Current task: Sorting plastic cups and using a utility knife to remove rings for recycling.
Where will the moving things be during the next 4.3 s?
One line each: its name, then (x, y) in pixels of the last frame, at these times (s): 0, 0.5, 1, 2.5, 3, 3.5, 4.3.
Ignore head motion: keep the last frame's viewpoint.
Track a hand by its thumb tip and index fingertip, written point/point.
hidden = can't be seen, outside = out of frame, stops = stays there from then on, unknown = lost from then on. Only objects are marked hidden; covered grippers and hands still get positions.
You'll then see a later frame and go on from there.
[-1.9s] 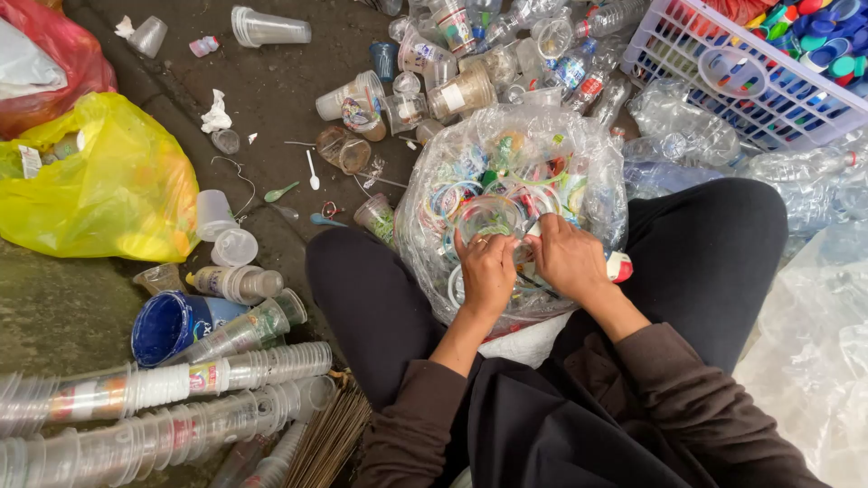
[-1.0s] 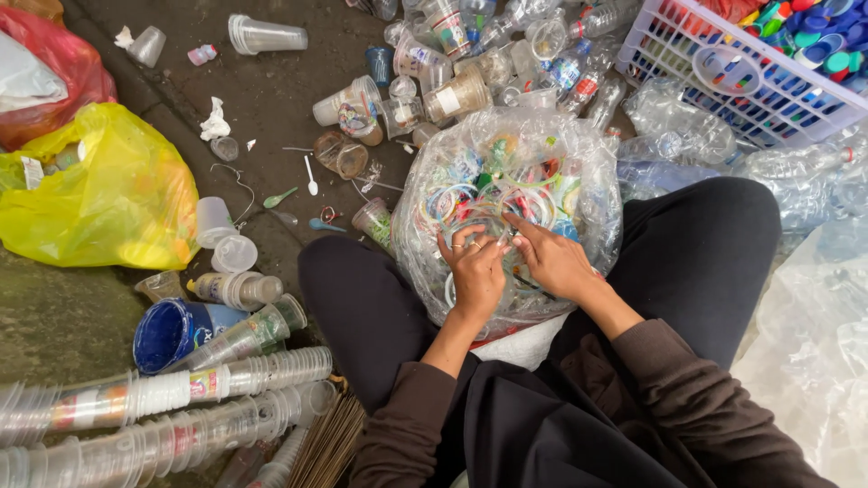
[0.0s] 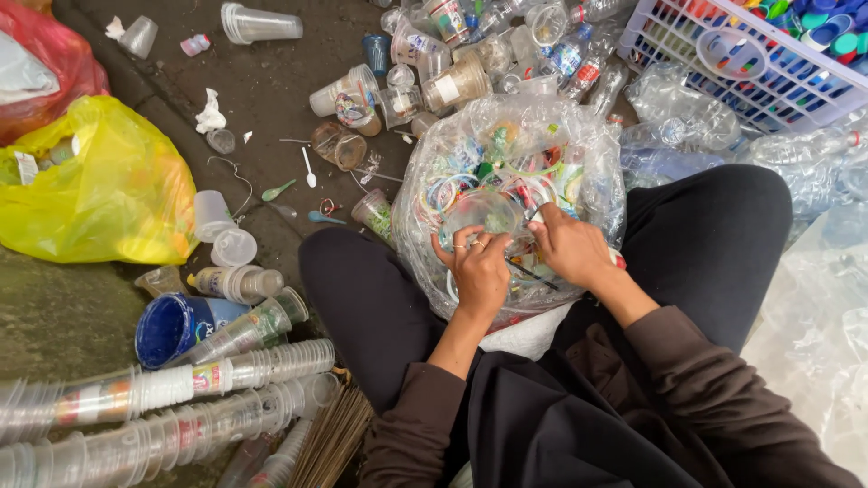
red, white and black utility knife: (576, 241) (583, 259) (581, 252) (570, 259) (549, 226) (535, 221) (567, 246)
left hand: (503, 237)/(511, 241) (500, 238)/(508, 238) (486, 244)/(482, 236) (506, 234)/(500, 235) (505, 242)/(516, 243) (482, 230)/(489, 225) (489, 227)/(488, 229)
right hand: (536, 227)/(545, 223) (522, 241)/(537, 236) (525, 229)/(514, 204) (514, 240)/(501, 215) (529, 219)/(527, 201) (530, 220)/(523, 200) (517, 239)/(518, 229)

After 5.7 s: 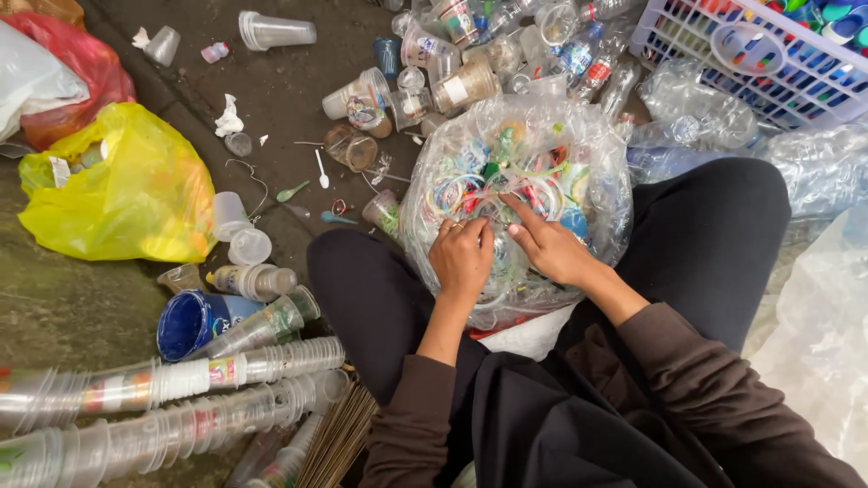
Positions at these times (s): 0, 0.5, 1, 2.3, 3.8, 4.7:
red, white and black utility knife: (553, 241) (537, 214) (544, 231) (529, 230) (571, 223) (537, 204)
clear plastic cup with green print: (490, 222) (493, 222) (477, 228) outside hidden hidden
clear green-logo cup, originally pink-rimmed: (382, 211) (382, 211) (382, 211) (382, 211) (382, 211) (476, 206)
left hand: (485, 224)/(487, 223) (477, 225)/(478, 223) (436, 214)/(467, 206) outside (370, 224)/(352, 206) (425, 212)/(429, 212)
right hand: (514, 230)/(503, 201) (517, 221)/(525, 198) (509, 250)/(517, 222) (510, 240)/(508, 217) (552, 216)/(552, 213) (501, 230)/(519, 164)

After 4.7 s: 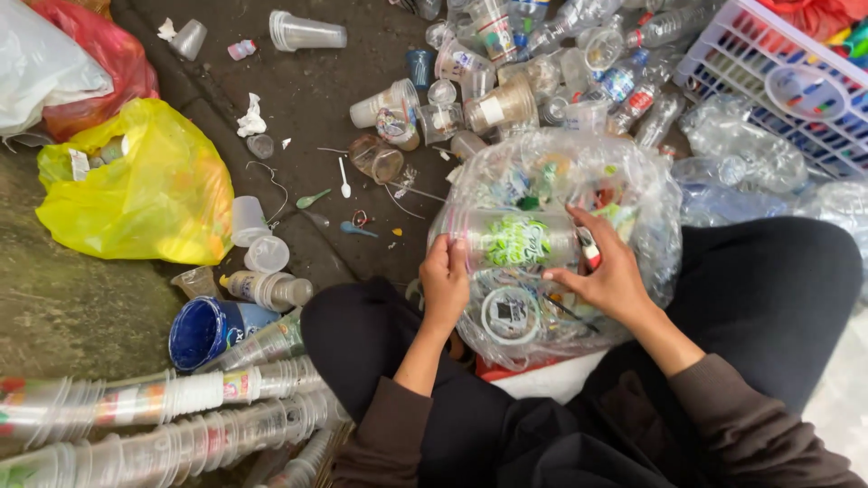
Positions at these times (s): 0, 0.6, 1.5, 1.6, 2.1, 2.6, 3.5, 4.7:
red, white and black utility knife: (587, 248) (637, 249) (598, 299) (599, 296) (589, 263) (572, 286) (612, 297) (623, 290)
clear green-logo cup, originally pink-rimmed: (518, 241) (573, 236) (562, 232) (551, 240) (537, 265) (523, 264) (525, 277) (527, 278)
clear green-logo cup with brownish rim: hidden (390, 215) (408, 239) stops
pink plastic cup ring: (454, 239) (522, 224) (518, 222) (512, 234) (523, 255) (516, 253) (526, 272) (528, 270)
left hand: (465, 245)/(468, 245) (354, 231)/(356, 235) (543, 254)/(541, 244) (534, 264)/(540, 261) (532, 272)/(532, 274) (527, 275)/(532, 270) (542, 298)/(544, 294) (549, 314)/(510, 240)
right hand: (546, 272)/(570, 205) (588, 261)/(614, 217) (611, 229)/(583, 247) (591, 240)/(585, 258) (591, 263)/(579, 261) (566, 287)/(567, 285) (566, 278)/(559, 242) (580, 282)/(561, 245)

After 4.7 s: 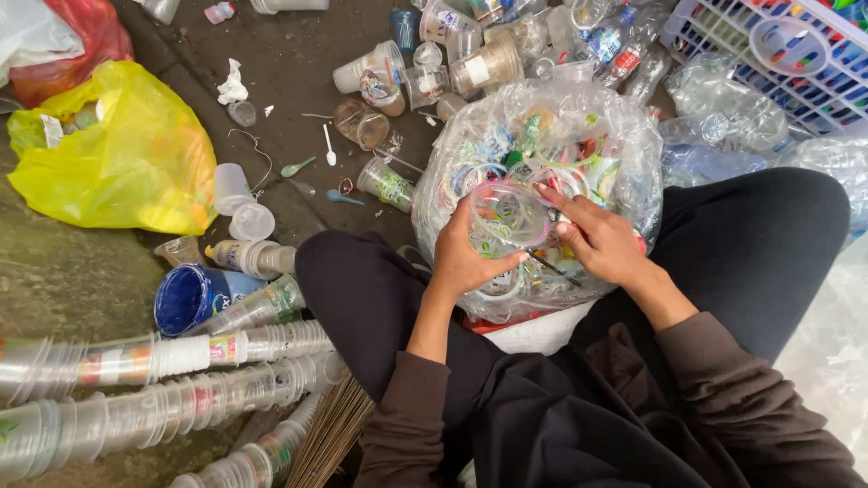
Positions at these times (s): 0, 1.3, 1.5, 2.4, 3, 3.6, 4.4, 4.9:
red, white and black utility knife: (604, 233) hidden hidden hidden hidden (589, 215) (603, 244) (590, 250)
clear green-logo cup, originally pink-rimmed: (507, 221) (523, 229) (523, 227) (501, 270) (507, 282) (526, 204) (501, 212) (496, 211)
pink plastic cup ring: (510, 214) (525, 224) (526, 220) (528, 235) (550, 246) (533, 184) (501, 206) (496, 208)
left hand: (530, 257)/(492, 186) (540, 273)/(511, 200) (540, 269)/(511, 202) (497, 281)/(537, 239) (498, 290)/(548, 254) (502, 215)/(465, 161) (509, 233)/(530, 226) (511, 227)/(525, 223)
right hand: (561, 227)/(543, 191) (558, 229)/(541, 189) (559, 230)/(541, 192) (559, 233)/(526, 205) (564, 246)/(529, 217) (567, 201)/(559, 173) (543, 221)/(535, 188) (537, 226)/(535, 189)

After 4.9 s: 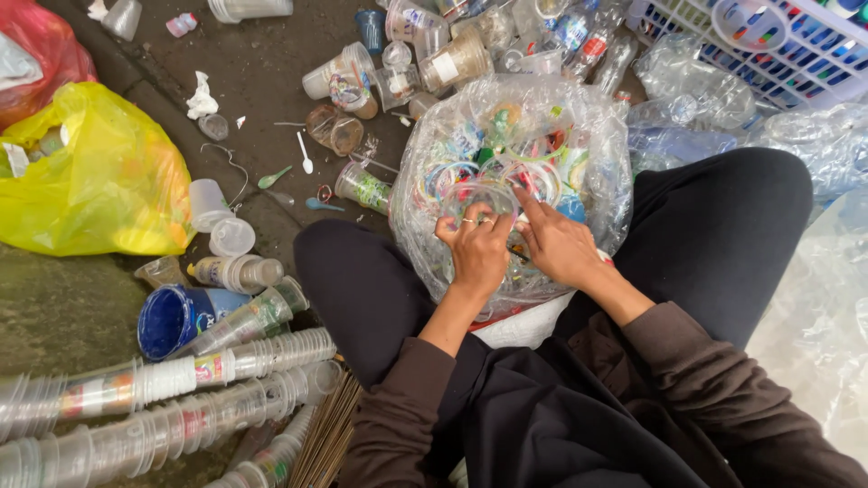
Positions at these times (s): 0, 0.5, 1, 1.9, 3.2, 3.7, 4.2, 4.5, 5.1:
red, white and black utility knife: (576, 247) (541, 207) (588, 242) (588, 243) (581, 245) (578, 253) (553, 223) (579, 245) (545, 197)
clear green-logo cup, originally pink-rimmed: (479, 214) (471, 199) (478, 206) (492, 202) (478, 214) (484, 207) stops
left hand: (496, 229)/(509, 224) (486, 225)/(493, 214) (494, 217)/(503, 218) (524, 221)/(506, 190) (505, 221)/(510, 222) (495, 220)/(491, 216) (501, 221)/(507, 229) (502, 225)/(497, 211) (509, 233)/(513, 234)
right hand: (521, 226)/(516, 189) (537, 214)/(532, 197) (526, 225)/(531, 216) (529, 210)/(528, 178) (520, 221)/(508, 191) (514, 228)/(502, 202) (522, 214)/(510, 184) (515, 226)/(502, 199) (531, 195)/(526, 186)

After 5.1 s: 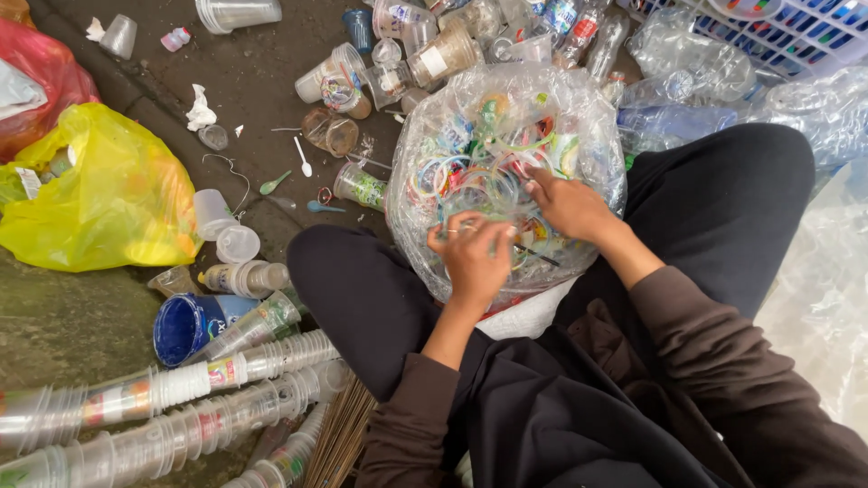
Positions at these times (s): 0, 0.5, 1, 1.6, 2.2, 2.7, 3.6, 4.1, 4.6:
red, white and black utility knife: (545, 190) (569, 231) (594, 226) (560, 228) (584, 215) (609, 186) (554, 169) (549, 198) (574, 238)
clear green-logo cup, originally pink-rimmed: (481, 203) (487, 206) (37, 395) outside outside hidden hidden hidden hidden
clear green-logo cup with brownish rim: (359, 187) (359, 187) (359, 187) (359, 187) (359, 187) (359, 187) (414, 134) (482, 194) (514, 183)
clear plastic cup with green label: hidden hidden hidden hidden hidden hidden hidden (420, 196) (367, 209)
left hand: (509, 227)/(513, 228) (508, 237)/(447, 192) (132, 337)/(30, 384) outside (12, 454)/outside (340, 197)/(321, 195) (362, 162)/(366, 156) (394, 189)/(402, 193) (356, 191)/(340, 203)
right hand: (531, 188)/(527, 179) (528, 227)/(533, 189) (578, 210)/(569, 170) (534, 224)/(524, 194) (557, 206)/(554, 175) (597, 152)/(580, 146) (514, 194)/(523, 130) (506, 223)/(515, 161) (580, 176)/(554, 182)

